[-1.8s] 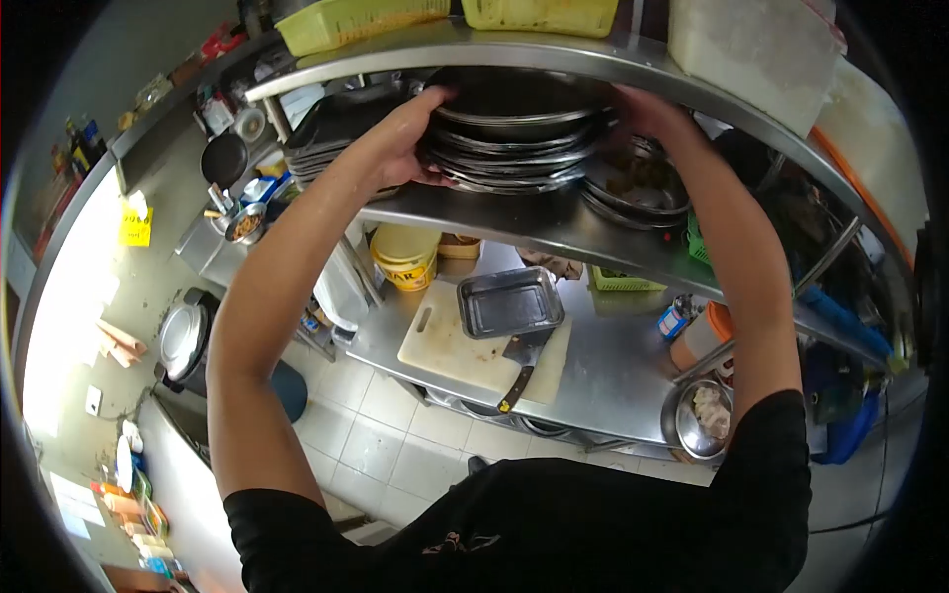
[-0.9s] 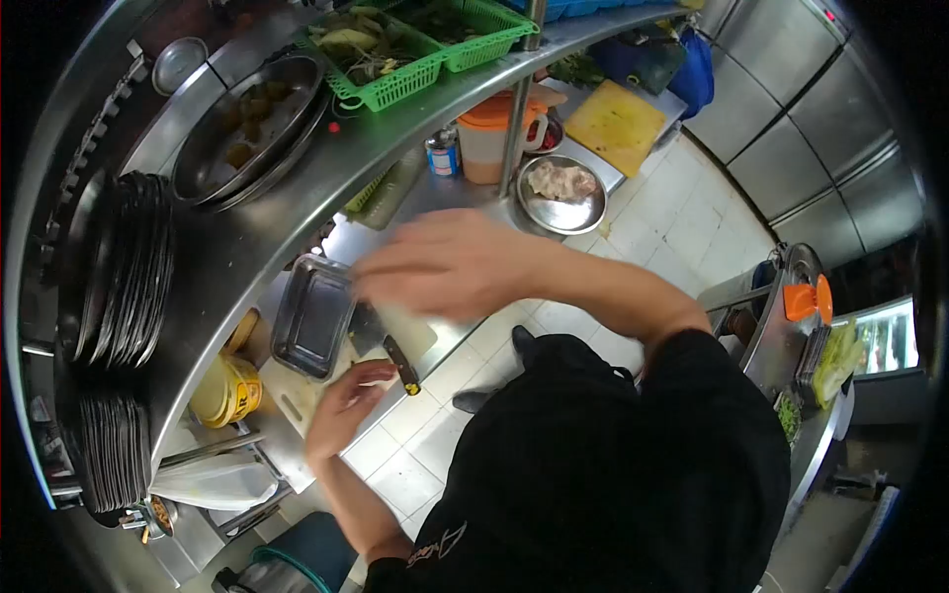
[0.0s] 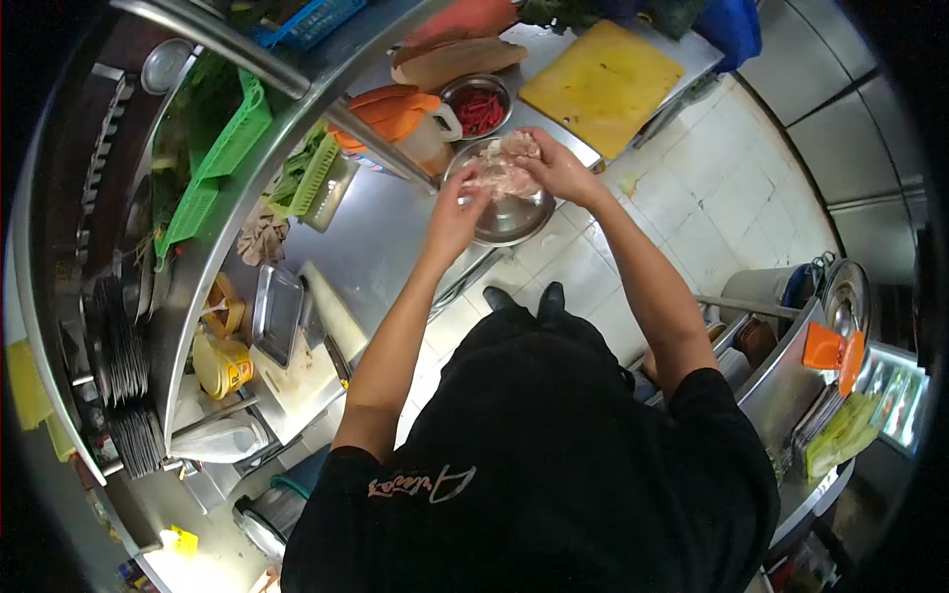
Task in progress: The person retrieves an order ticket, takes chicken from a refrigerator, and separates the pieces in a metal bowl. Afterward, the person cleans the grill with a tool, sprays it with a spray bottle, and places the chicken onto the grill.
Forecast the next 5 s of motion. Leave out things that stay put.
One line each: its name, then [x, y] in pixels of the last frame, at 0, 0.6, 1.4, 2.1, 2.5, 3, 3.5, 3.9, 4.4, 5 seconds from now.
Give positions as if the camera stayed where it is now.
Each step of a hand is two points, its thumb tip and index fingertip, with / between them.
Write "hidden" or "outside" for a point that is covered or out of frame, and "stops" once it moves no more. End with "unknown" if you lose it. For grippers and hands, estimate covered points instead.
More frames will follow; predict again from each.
raw chicken piece: [504, 168] [504, 171] [508, 145] [495, 153] [491, 160] [477, 202] [486, 199] stops
raw chicken piece: hidden hidden hidden hidden hidden [499, 169] [499, 169] [507, 162] [500, 157] [491, 146]
left hand: [487, 191]/[478, 169] [499, 176]/[499, 162] [494, 157]/[490, 145] [484, 163]/[484, 147] [492, 168]/[486, 157] [449, 222]/[459, 215] [484, 210]/[486, 198] [502, 170]/[502, 164] [485, 153]/[487, 144] [488, 146]/[483, 133]
right hand: [519, 164]/[514, 138] [517, 173]/[514, 164] [531, 151]/[522, 139] [514, 159]/[504, 152] [509, 176]/[501, 162] [533, 195]/[523, 185] [531, 195]/[522, 183] [525, 170]/[523, 158] [538, 151]/[537, 151] [512, 142]/[505, 139]

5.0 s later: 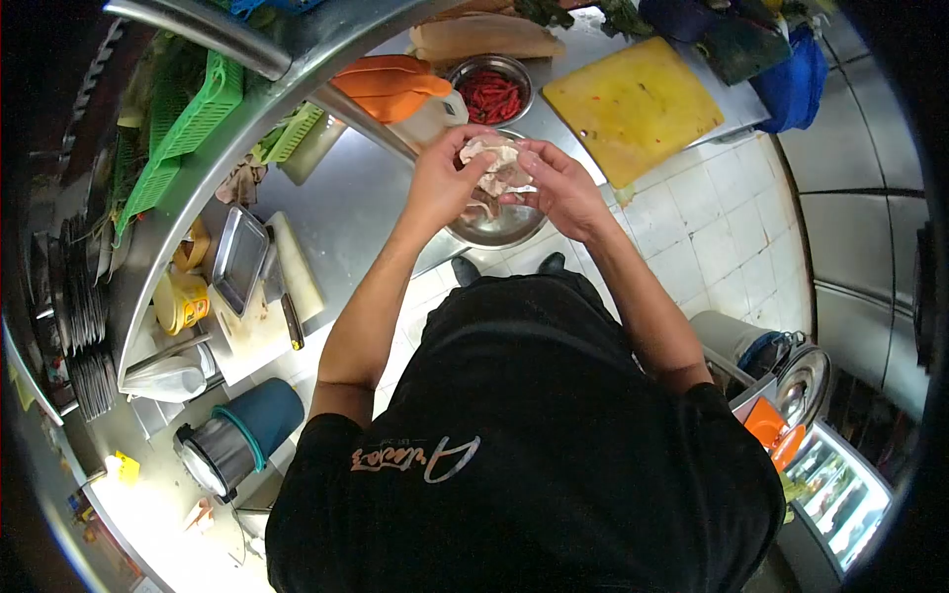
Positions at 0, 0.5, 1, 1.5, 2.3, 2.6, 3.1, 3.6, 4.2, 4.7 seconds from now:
raw chicken piece: [495, 163] [495, 172] [482, 205] [481, 209] [481, 209] [481, 209] hidden hidden hidden hidden
raw chicken piece: hidden hidden [487, 166] [505, 160] [509, 151] [518, 164] [486, 203] [475, 216] stops
raw chicken piece: [469, 160] [469, 160] [469, 160] [469, 160] [469, 160] [469, 160] [469, 160] [483, 159] stops
left hand: [492, 155]/[491, 137] [489, 160]/[488, 152] [466, 197]/[468, 184] [510, 176]/[503, 150] [503, 141]/[497, 130] [520, 163]/[516, 143] [471, 199]/[459, 196] [481, 172]/[479, 150] [472, 151]/[474, 147] [494, 160]/[493, 145]
right hand: [520, 159]/[513, 150] [507, 181]/[497, 173] [515, 189]/[508, 171] [518, 173]/[528, 159] [511, 174]/[512, 145] [517, 176]/[521, 162] [505, 201]/[506, 180] [493, 168]/[499, 154] [518, 166]/[520, 152] [508, 160]/[507, 147]

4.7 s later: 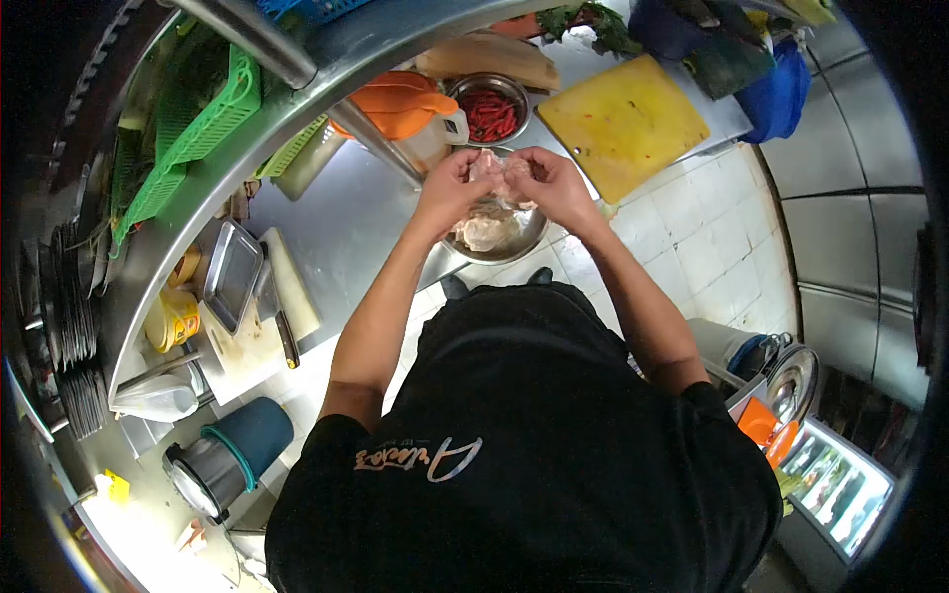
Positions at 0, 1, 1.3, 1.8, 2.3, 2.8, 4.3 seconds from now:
raw chicken piece: [494, 173] [480, 215] [468, 192] [483, 163] [478, 165] [488, 195] [478, 230]
small raw chicken piece: hidden [513, 173] [507, 190] [535, 186] [522, 186] [517, 200] [487, 189]
left hand: [498, 178]/[496, 163] [456, 224]/[473, 219] [477, 193]/[484, 181] [489, 169]/[490, 163] [473, 163]/[477, 159] [485, 206]/[486, 186] [480, 183]/[481, 173]
right hand: [511, 178]/[510, 165] [525, 204]/[508, 187] [517, 186]/[514, 182] [529, 185]/[527, 176] [525, 182]/[520, 168] [504, 195]/[505, 192] [496, 186]/[492, 183]

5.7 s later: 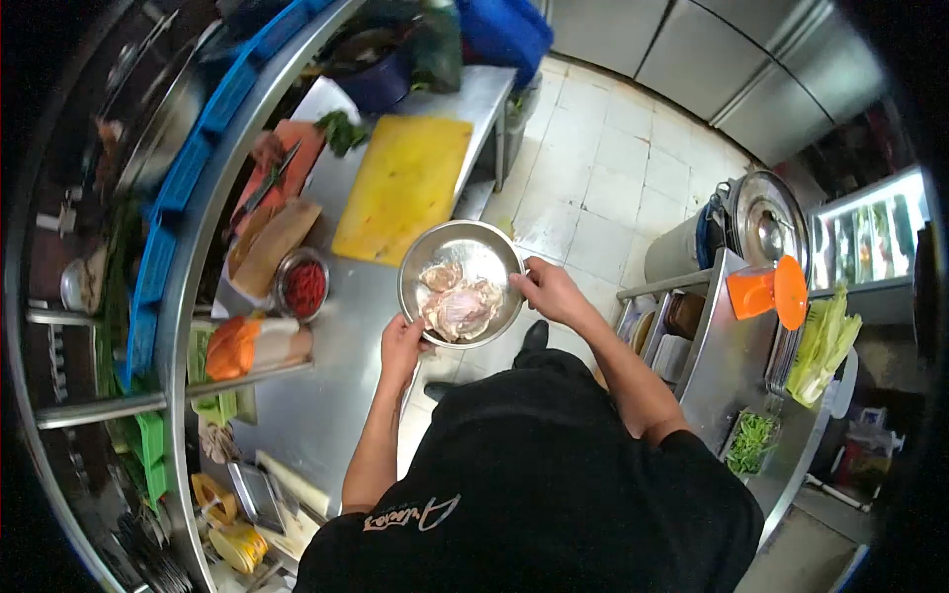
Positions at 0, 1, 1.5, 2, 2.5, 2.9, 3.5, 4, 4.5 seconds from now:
round steel bowl: [461, 283] [615, 58] [598, 3] outside outside outside outside [273, 17] [276, 11]
raw chicken piece: [463, 310] [616, 58] outside outside outside outside outside hidden hidden
small raw chicken piece: [440, 276] [603, 55] [587, 5] outside outside outside hidden hidden hidden
left hand: [421, 320]/[426, 320] [583, 74]/[582, 79] [578, 14]/[578, 18] outside outside outside [306, 15]/[306, 18] [277, 36]/[278, 40] [355, 12]/[357, 16]
right hand: [513, 279]/[526, 280] [653, 86]/[650, 91] [668, 50]/[667, 56] outside [607, 23]/[606, 24] [537, 4]/[539, 3] outside outside outside

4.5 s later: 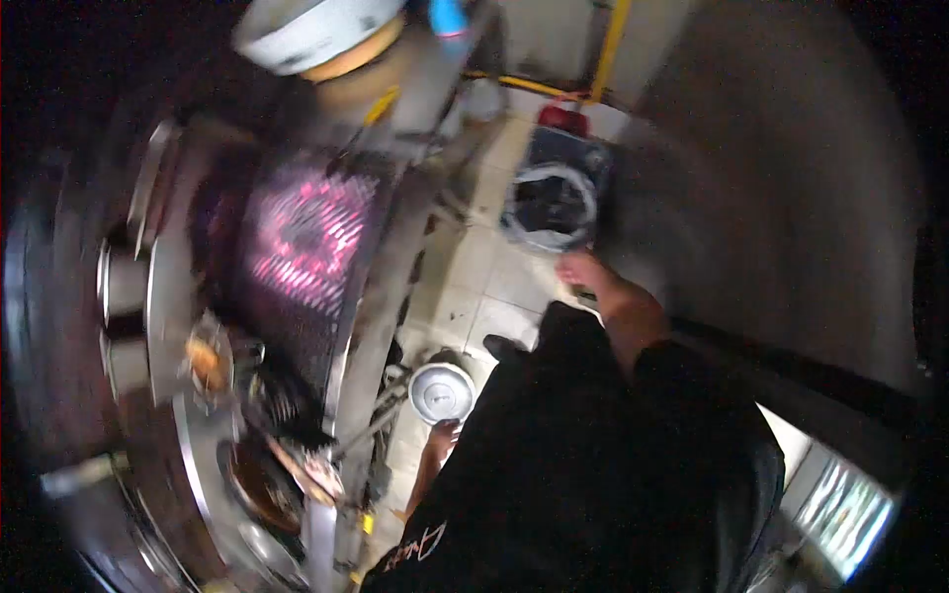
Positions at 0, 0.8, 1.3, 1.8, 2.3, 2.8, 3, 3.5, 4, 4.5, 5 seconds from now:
long black grill brush: hidden hidden outside outside outside [546, 291] [561, 339] [466, 334] [346, 274] [453, 245] [529, 243]
left hand: [454, 425]/[457, 418] [444, 384]/[447, 382] [462, 381]/[466, 380] [459, 370]/[464, 370] [441, 289]/[411, 263] [450, 309]/[399, 290] [507, 365]/[477, 349] [378, 336]/[372, 330] [282, 285]/[272, 288] [369, 248]/[348, 243] [439, 229]/[421, 229]
right hand: [561, 256]/[557, 262] [585, 67]/[585, 56] [578, 54]/[589, 64] outside unknown

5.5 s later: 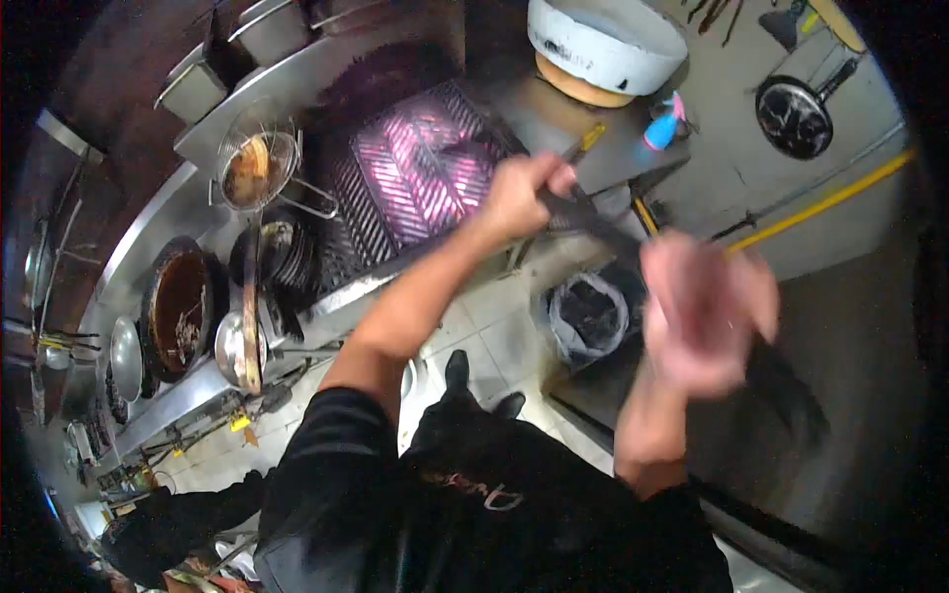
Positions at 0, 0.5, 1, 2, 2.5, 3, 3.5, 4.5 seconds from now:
long black grill brush: [615, 240] [544, 145] [618, 258] [587, 202] [607, 220] [487, 217] [598, 198] [611, 112]
left hand: [558, 159]/[548, 163] [523, 129]/[515, 125] [571, 218]/[580, 187] [525, 186]/[535, 146] [557, 156]/[562, 143] [477, 201]/[482, 187] [529, 154]/[547, 125] [459, 356]/[453, 354]
right hand: [648, 185]/[632, 204] [607, 117]/[599, 150] [842, 438]/[851, 391] [739, 230]/[711, 245] [680, 223]/[670, 230] [625, 281]/[610, 304] [769, 261]/[733, 276] [687, 138]/[666, 142]

